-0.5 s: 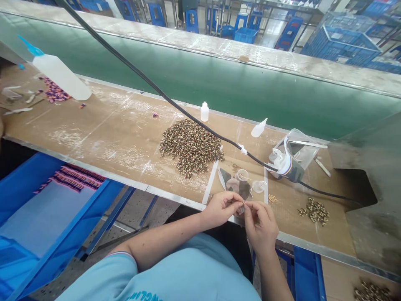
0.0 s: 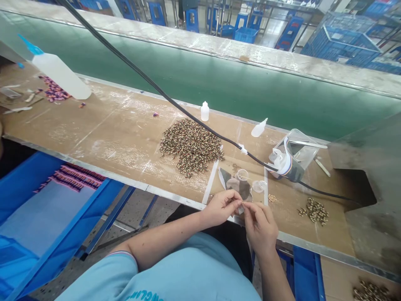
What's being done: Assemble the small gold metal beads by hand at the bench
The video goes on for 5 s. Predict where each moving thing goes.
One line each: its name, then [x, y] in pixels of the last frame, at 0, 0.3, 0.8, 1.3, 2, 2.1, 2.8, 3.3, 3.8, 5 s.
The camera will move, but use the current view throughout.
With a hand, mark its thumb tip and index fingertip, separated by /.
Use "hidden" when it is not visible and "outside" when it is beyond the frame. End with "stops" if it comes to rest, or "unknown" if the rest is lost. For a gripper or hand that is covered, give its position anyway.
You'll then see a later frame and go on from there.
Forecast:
left hand: [244, 201]/[240, 206] [241, 203]/[240, 209] [241, 203]/[239, 211] [244, 204]/[243, 209] [241, 202]/[240, 210] [241, 203]/[241, 210] [240, 204]/[243, 210] [240, 202]/[245, 206] [240, 197]/[241, 199] [239, 195]/[236, 197]

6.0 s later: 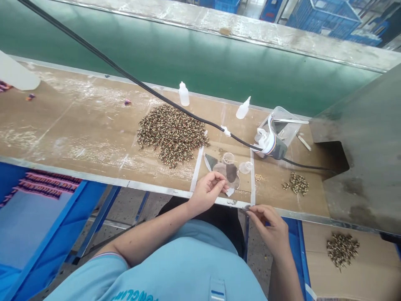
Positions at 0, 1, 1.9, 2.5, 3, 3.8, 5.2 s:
left hand: [228, 181]/[225, 183] [227, 182]/[224, 184] [232, 183]/[229, 185] stops
right hand: [250, 212]/[250, 211] [249, 189]/[248, 188] [248, 186]/[246, 188] [236, 186]/[234, 186] stops

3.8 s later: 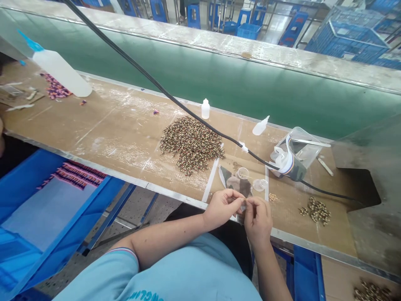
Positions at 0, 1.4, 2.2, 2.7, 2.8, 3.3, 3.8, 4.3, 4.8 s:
small gold metal bead: hidden hidden hidden hidden hidden [187, 174] [190, 175] [241, 197] [242, 199]
left hand: [248, 199]/[244, 201] [247, 200]/[245, 201] [247, 198]/[246, 200] [183, 174]/[187, 176] [183, 174]/[185, 177] [183, 178]/[185, 179] [189, 180]/[191, 178] [245, 199]/[241, 200] [242, 200]/[241, 202]
right hand: [249, 202]/[245, 202] [248, 203]/[245, 202] [247, 203]/[247, 202] [252, 200]/[252, 200] [254, 199]/[253, 199] [258, 198]/[256, 199] [257, 199]/[256, 201] [248, 200]/[246, 200] [245, 203]/[242, 202]

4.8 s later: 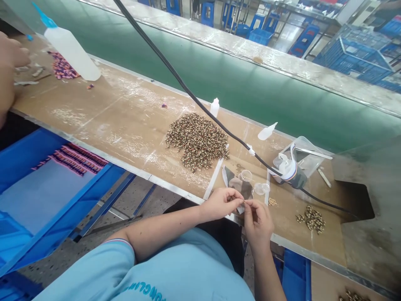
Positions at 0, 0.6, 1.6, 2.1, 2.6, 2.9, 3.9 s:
right hand: [246, 204]/[244, 204] [247, 205]/[244, 205] [248, 205]/[245, 205] [253, 203]/[250, 204] [273, 196]/[271, 198] [271, 190]/[272, 194] [269, 189]/[269, 193]

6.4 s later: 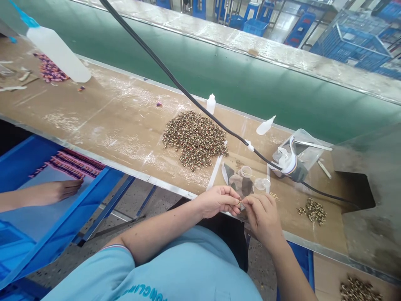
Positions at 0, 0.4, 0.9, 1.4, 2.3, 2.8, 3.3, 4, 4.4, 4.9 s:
small gold metal bead: [241, 201] [241, 200] [243, 202] [242, 205] [241, 198] [243, 201] [245, 205] [247, 207] [246, 206] [246, 203]
left hand: [244, 203]/[238, 199] [245, 202]/[238, 198] [245, 202]/[239, 200] [240, 207]/[239, 208] [241, 195]/[236, 196] [243, 200]/[238, 198] [248, 205]/[237, 197] [248, 209]/[240, 200] [250, 212]/[241, 200] [252, 208]/[244, 202]
right hand: [247, 202]/[243, 205] [246, 203]/[242, 204] [249, 211]/[245, 202] [245, 216]/[245, 206] [230, 236]/[226, 236] [214, 206]/[211, 197] [216, 220]/[217, 217] [251, 220]/[246, 212] [246, 211]/[242, 203] [250, 212]/[245, 203]

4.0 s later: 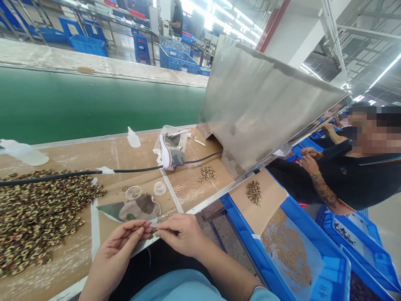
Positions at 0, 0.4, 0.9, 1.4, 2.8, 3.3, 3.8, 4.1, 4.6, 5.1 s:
small gold metal bead: [149, 226] [148, 225] [145, 224] [142, 223] [147, 227] hidden hidden hidden hidden hidden
left hand: [144, 228]/[143, 224] [148, 229]/[145, 223] [146, 225]/[144, 223] [136, 224]/[139, 225] [142, 230]/[146, 234] [149, 231]/[148, 229] [149, 229]/[149, 230] [148, 230]/[149, 231] [148, 229]/[149, 231] [144, 229]/[151, 221]
right hand: [155, 234]/[152, 230] [150, 229]/[146, 225] [151, 227]/[146, 223] [147, 225]/[149, 223] [152, 228]/[150, 227] [169, 210]/[169, 211] [189, 191]/[191, 191] [177, 194]/[179, 195] [175, 193]/[178, 195] [144, 225]/[143, 228]

